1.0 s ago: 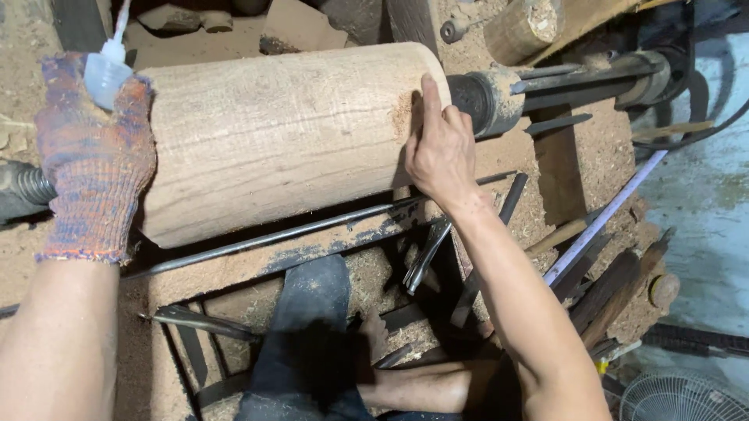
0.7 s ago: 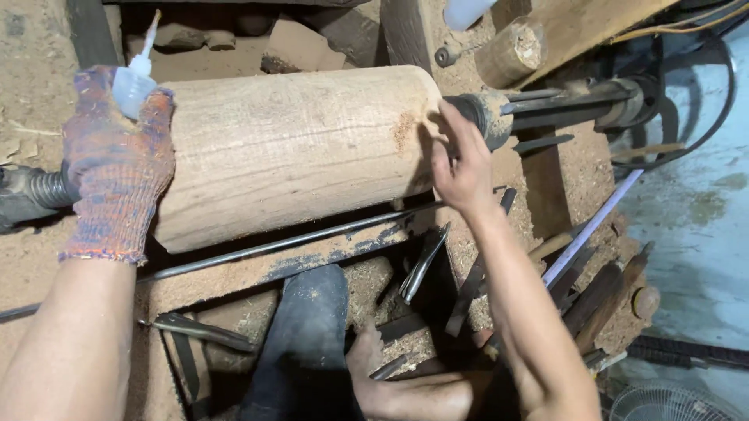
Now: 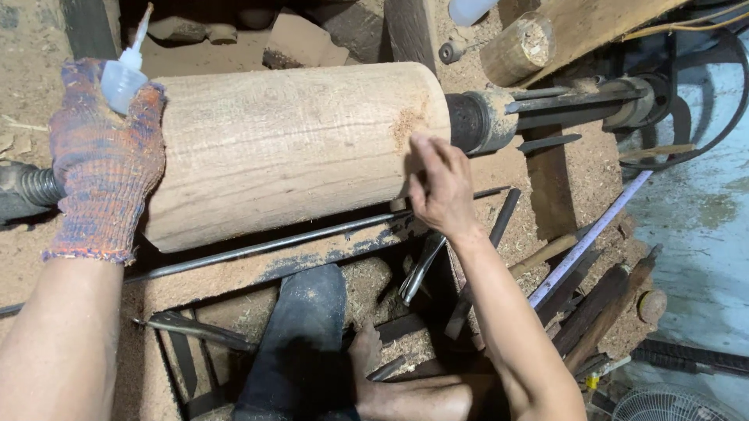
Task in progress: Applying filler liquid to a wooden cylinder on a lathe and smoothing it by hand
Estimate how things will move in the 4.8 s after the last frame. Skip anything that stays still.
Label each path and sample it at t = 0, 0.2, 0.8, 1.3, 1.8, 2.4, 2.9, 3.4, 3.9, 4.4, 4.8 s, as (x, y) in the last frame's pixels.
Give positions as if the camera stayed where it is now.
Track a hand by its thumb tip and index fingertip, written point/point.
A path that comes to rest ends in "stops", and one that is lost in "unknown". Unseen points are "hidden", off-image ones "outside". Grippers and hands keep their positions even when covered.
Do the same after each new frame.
small plastic glue bottle with stained nozzle: (123, 82) (122, 81) (120, 78) (122, 83) (124, 83) (124, 82) (124, 85) (124, 84) (216, 114) (388, 143) (391, 134)
large pale wooden cylinder: (293, 152) (293, 151) (291, 151) (291, 156) (296, 155) (297, 152) (301, 154) (301, 155) (307, 146) (317, 141) (317, 141)
left hand: (152, 89)/(107, 80) (150, 88)/(105, 79) (149, 83)/(107, 80) (151, 89)/(105, 82) (153, 92)/(108, 82) (152, 93)/(107, 80) (152, 92)/(112, 81) (151, 91)/(112, 88) (251, 132)/(205, 90) (409, 155)/(386, 128) (409, 147)/(385, 119)
right hand: (415, 171)/(424, 138) (410, 165)/(422, 131) (432, 140)/(418, 90) (393, 153)/(394, 116) (383, 193)/(410, 150) (393, 171)/(410, 131) (383, 171)/(408, 119) (370, 162)/(403, 109) (359, 193)/(387, 143) (459, 352)/(456, 339) (424, 350)/(424, 333)

